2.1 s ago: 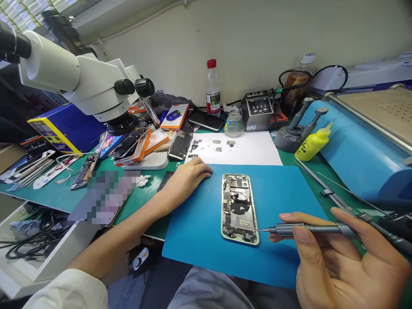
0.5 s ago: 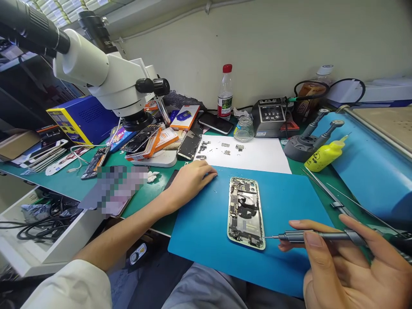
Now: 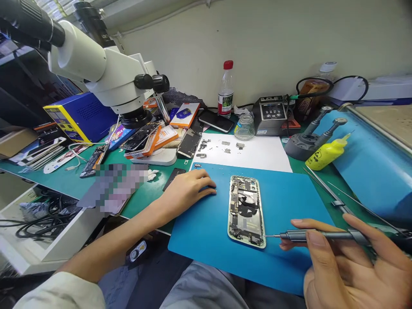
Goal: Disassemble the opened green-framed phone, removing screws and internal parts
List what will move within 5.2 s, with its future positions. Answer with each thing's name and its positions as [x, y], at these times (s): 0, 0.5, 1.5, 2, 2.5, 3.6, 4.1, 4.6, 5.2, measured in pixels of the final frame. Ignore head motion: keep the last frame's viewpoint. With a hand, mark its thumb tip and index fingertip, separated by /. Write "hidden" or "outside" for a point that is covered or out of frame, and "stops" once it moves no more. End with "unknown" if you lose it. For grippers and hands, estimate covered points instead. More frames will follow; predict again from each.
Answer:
left hand: [214, 189]/[214, 189] [211, 179]/[210, 181] [227, 173]/[226, 175] [227, 177]/[224, 177] [229, 178]/[227, 182] [205, 160]/[205, 162] [211, 169]/[211, 171] [233, 166]/[232, 167] [234, 166]/[233, 168]
right hand: [302, 223]/[336, 216] [304, 226]/[338, 216] [306, 228]/[343, 220] [304, 227]/[336, 218] [305, 229]/[341, 217] [309, 232]/[331, 220] unknown

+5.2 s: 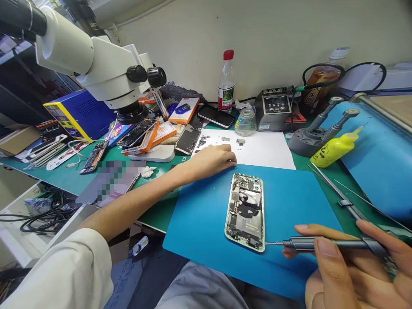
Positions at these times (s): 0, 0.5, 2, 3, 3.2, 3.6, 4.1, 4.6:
opened green-framed phone: [245, 211] [245, 211] [245, 211] [245, 211] [245, 211] [245, 211] [245, 211] [258, 222]
silver precision screwdriver: [323, 245] [324, 246] [310, 248] [341, 244] [337, 240] [329, 238] [339, 242] [339, 242]
left hand: [233, 162]/[232, 165] [231, 163]/[232, 165] [232, 214]/[241, 199] [242, 252]/[251, 252] [245, 255]/[251, 255] [243, 256]/[253, 256] [236, 220]/[237, 206] [239, 219]/[239, 189]
right hand: [310, 235]/[340, 223] [310, 232]/[346, 222] [312, 218]/[306, 196] [321, 227]/[325, 204] [318, 225]/[322, 202] [312, 225]/[320, 204] [291, 253]/[283, 224] [351, 241]/[332, 219]

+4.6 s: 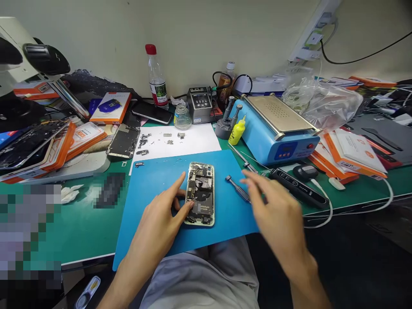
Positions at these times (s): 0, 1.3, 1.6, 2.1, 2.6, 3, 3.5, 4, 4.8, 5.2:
opened green-framed phone: [200, 194] [187, 186] [188, 187] [187, 183] [182, 182] [181, 181] [179, 181] [177, 180] stops
gray textured-grip screwdriver: [253, 170] [253, 170] [249, 169] [227, 182] [193, 185] [185, 187] [179, 186] [166, 186] [159, 188] [157, 187]
left hand: [187, 198]/[185, 174] [191, 209]/[177, 183] [190, 209]/[178, 182] [187, 206]/[176, 178] [183, 200]/[176, 178] [182, 200]/[178, 179] [181, 200]/[177, 178] [180, 201]/[180, 178] stops
right hand: [246, 182]/[239, 173] [233, 177]/[237, 172] [251, 163]/[252, 170] [232, 181]/[230, 177] [205, 188]/[214, 163] [198, 191]/[205, 166] [195, 189]/[198, 165] [190, 187]/[186, 164] [189, 191]/[184, 165] [191, 186]/[180, 162]

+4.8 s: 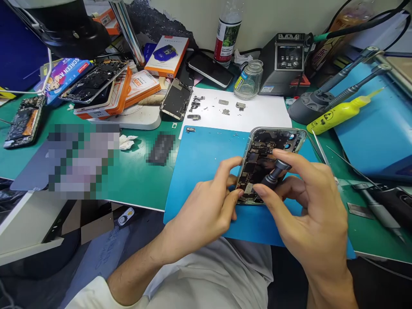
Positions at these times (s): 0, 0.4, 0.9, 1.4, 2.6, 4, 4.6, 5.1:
opened green-framed phone: [267, 166] [268, 165] [266, 164] [267, 164] [249, 164] stops
gray textured-grip screwdriver: [270, 179] [266, 175] [265, 175] [270, 174] [300, 180] [254, 170] [255, 164] [287, 177]
left hand: [238, 191]/[244, 162] [237, 191]/[245, 160] [237, 190]/[244, 159] [237, 190]/[244, 159] [241, 195]/[245, 196] [237, 192]/[241, 200] [239, 191]/[242, 199] [238, 194]/[244, 199]
right hand: [259, 182]/[276, 148] [265, 177]/[270, 143] [267, 177]/[269, 143] [264, 181]/[276, 142] [290, 175]/[326, 147] [243, 171]/[245, 145] [260, 166]/[252, 141] [285, 165]/[294, 141]

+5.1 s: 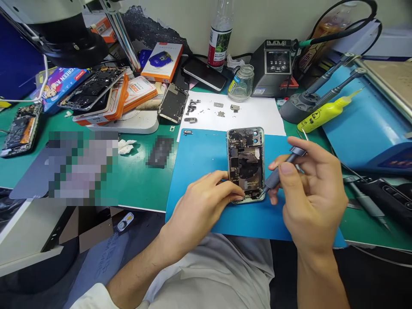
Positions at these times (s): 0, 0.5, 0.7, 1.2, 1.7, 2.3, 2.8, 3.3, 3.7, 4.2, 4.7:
opened green-framed phone: [247, 165] [242, 165] [241, 166] [249, 179] [246, 183] stops
gray textured-grip screwdriver: [279, 173] [271, 179] [276, 181] [356, 186] [338, 191] [339, 197] [340, 198] [362, 216] [335, 173] [331, 174] [334, 175]
tiny metal bracket: hidden hidden hidden hidden [243, 208] [243, 208] [243, 208] [243, 208] [228, 183] [213, 156] [199, 133]
left hand: [236, 192]/[242, 196] [236, 190]/[243, 196] [238, 192]/[244, 198] [250, 200]/[254, 208] [236, 154]/[236, 159] [241, 135]/[245, 138] [244, 129]/[247, 134] [233, 178]/[233, 179] [239, 204]/[244, 206] [243, 204]/[238, 204] [198, 131]/[198, 135]
right hand: [276, 163]/[283, 140] [267, 176]/[283, 150] [271, 179]/[295, 154] [366, 175]/outside [367, 183]/[364, 165] [370, 188]/[369, 170] [372, 189]/[372, 170] [387, 184]/[378, 164] [335, 170]/[319, 155] [327, 171]/[314, 157] [331, 171]/[316, 158]

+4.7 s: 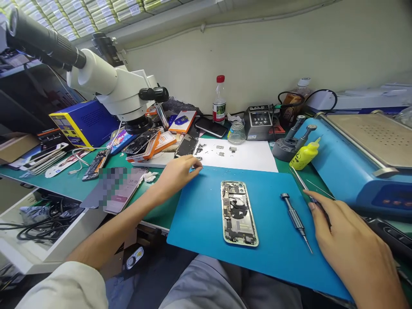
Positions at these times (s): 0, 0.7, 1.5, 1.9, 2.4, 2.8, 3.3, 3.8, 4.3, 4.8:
gray textured-grip screwdriver: [322, 211] [321, 212] [327, 224] stops
left hand: [198, 167]/[199, 170] [207, 186]/[204, 192] [234, 247]/[226, 202] [234, 253]/[223, 213] [237, 243]/[223, 215] [237, 241]/[225, 215] [236, 241]/[226, 213] [235, 243]/[223, 212] [233, 244]/[223, 206] [234, 244]/[222, 209]
right hand: [311, 204]/[303, 193] [310, 205]/[308, 193] [264, 223]/[257, 215] [235, 215]/[229, 210] [235, 218]/[227, 206] [235, 218]/[229, 208] [236, 218]/[229, 210] [236, 216]/[228, 210] [231, 215]/[230, 217] [227, 213]/[227, 219]

